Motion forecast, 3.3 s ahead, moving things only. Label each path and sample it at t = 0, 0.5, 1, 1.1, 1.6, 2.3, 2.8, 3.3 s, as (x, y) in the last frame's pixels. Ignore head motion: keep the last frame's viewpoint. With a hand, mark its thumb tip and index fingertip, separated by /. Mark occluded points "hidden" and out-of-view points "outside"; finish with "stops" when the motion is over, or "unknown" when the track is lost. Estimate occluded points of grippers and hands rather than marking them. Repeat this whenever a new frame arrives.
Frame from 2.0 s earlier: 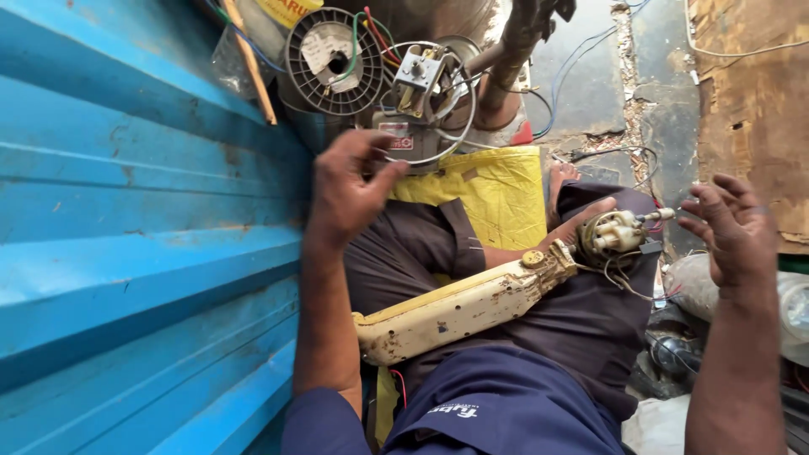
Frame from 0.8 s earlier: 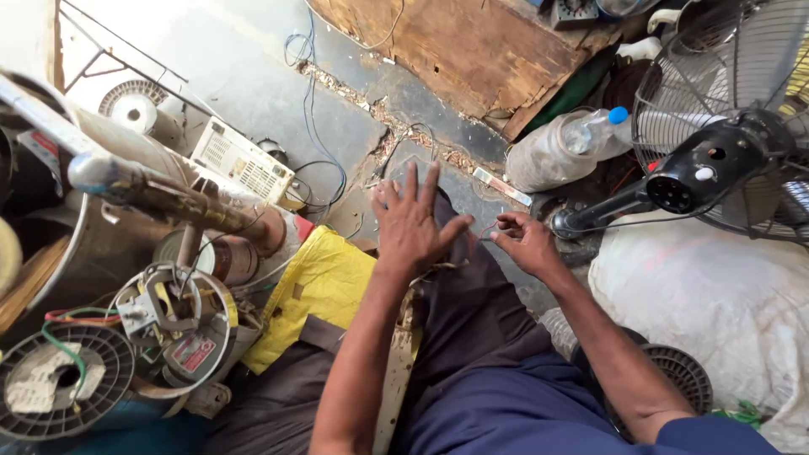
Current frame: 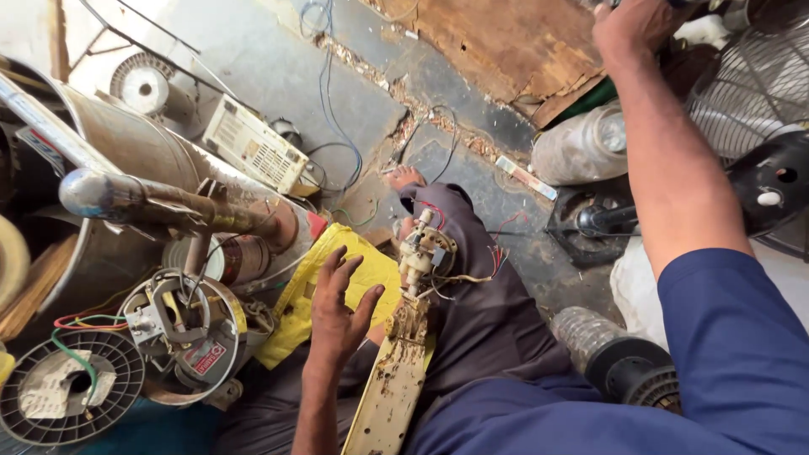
square grey metal stator core: hidden hidden hidden hidden hidden hidden (590, 45) (393, 206)
left hand: (382, 290)/(361, 258) (386, 292)/(368, 265) (395, 296)/(380, 268) (393, 296)/(377, 269) (393, 298)/(379, 272) (395, 298)/(380, 271) (394, 228)/(366, 182) (391, 192)/(385, 177)
right hand: (602, 8)/outside (606, 10)/(622, 5) (606, 20)/outside (607, 19)/outside (610, 25)/(644, 1) (615, 22)/(631, 13) (583, 77)/(595, 61) (424, 237)/(431, 192)

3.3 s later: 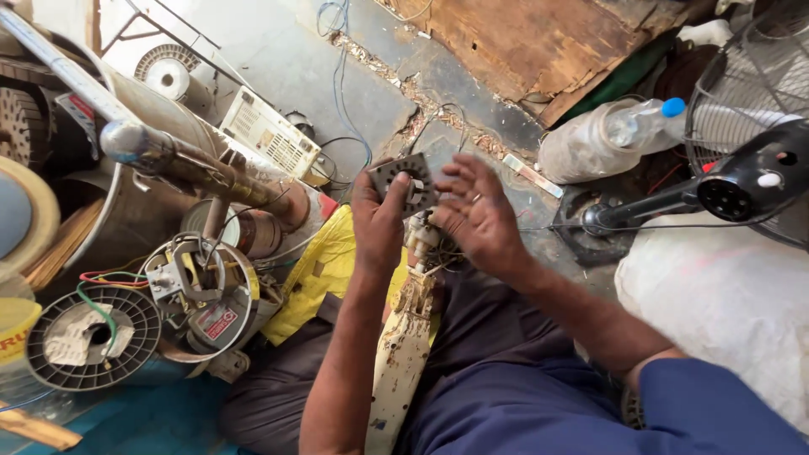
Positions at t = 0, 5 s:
square grey metal stator core: (404, 185) (310, 327)
left hand: (401, 178)/(396, 164) (317, 344)/(286, 319)

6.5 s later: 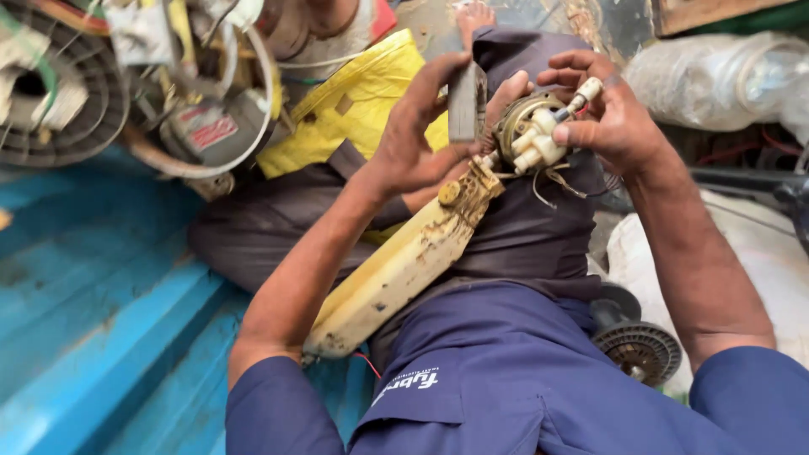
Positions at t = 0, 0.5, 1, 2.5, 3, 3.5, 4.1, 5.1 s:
cream fan stand with motor: (445, 221) (446, 205) (447, 209) (427, 203) (435, 194) (440, 204) (446, 204) (420, 200)
square grey metal stator core: (465, 104) (491, 28) (491, 49) (645, 177) (604, 247) hidden hidden (395, 133)
left hand: (479, 144)/(460, 49) (494, 98)/outside (484, 75)/(492, 21) (611, 209)/(650, 173) (586, 269)/(618, 192) (397, 147)/(387, 109) (559, 122)/(537, 88) (455, 52)/(489, 58)
right hand: (558, 137)/(557, 59) (559, 139)/(561, 56) (555, 139)/(557, 67) (513, 75)/(510, 63) (523, 89)/(513, 73) (589, 39)/(587, 1) (608, 71)/(600, 53) (503, 132)/(507, 115)

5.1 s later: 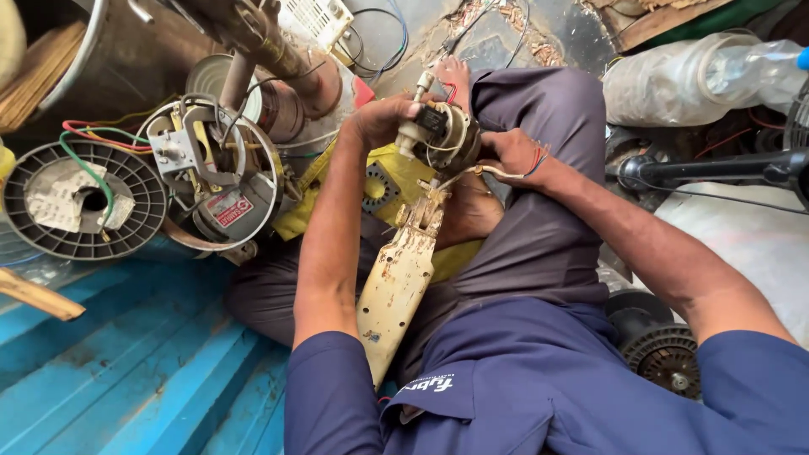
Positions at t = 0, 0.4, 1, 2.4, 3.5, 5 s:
cream fan stand with motor: (415, 240) (412, 239) (417, 237) (432, 245) (438, 267) (436, 274)
left hand: (414, 111)/(449, 108) (396, 99)/(431, 100) (391, 95)/(433, 98) (492, 149)/(488, 119) (458, 158)/(463, 144) (450, 160)/(456, 141)
right hand: (477, 167)/(478, 152) (480, 165)/(480, 154) (479, 166)/(478, 154) (496, 130)/(469, 139) (552, 175)/(488, 132) (552, 182)/(485, 134)

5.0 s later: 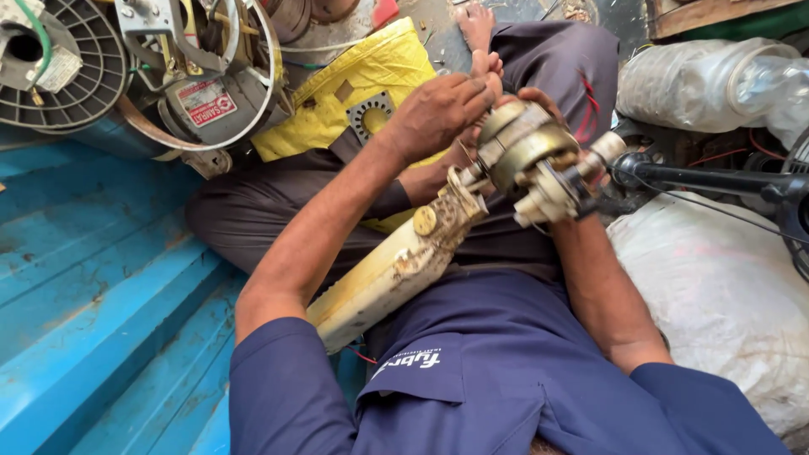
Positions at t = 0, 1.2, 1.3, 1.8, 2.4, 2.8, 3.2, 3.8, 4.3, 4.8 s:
cream fan stand with motor: (432, 235) (426, 240) (427, 233) (428, 258) (559, 392) (537, 389) (482, 218) (458, 162) (451, 138) (433, 145)
left hand: (477, 114)/(490, 94) (472, 112)/(473, 86) (453, 125)/(449, 75) (440, 308)/(413, 224) outside/(556, 402) (502, 435)/(531, 329) (462, 252)/(474, 167) (572, 217)/(590, 206) (589, 112)/(588, 110) (533, 193)/(572, 119)
right hand: (589, 161)/(526, 92) (574, 172)/(513, 102) (573, 162)/(511, 98) (562, 155)/(511, 119) outside outside (726, 146)/(662, 103) (632, 138)/(603, 112) (647, 182)/(622, 111) (638, 201)/(620, 112)

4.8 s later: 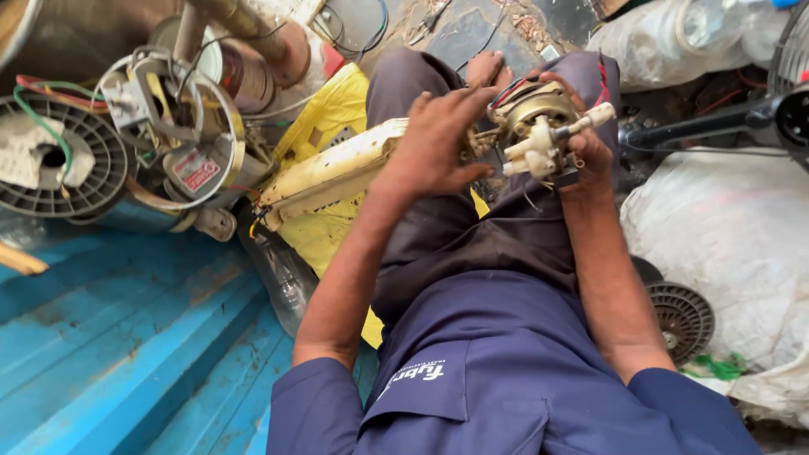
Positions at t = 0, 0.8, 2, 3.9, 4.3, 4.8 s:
cream fan stand with motor: (386, 149) (401, 147) (457, 161) outside hidden hidden
left hand: (491, 168)/(494, 91) (495, 140)/(487, 105) (554, 92)/(560, 61) (388, 110)/(376, 89) (381, 80)/(380, 87) outside
right hand: (575, 144)/(542, 74) (565, 107)/(527, 92) (559, 131)/(539, 79) outside unknown

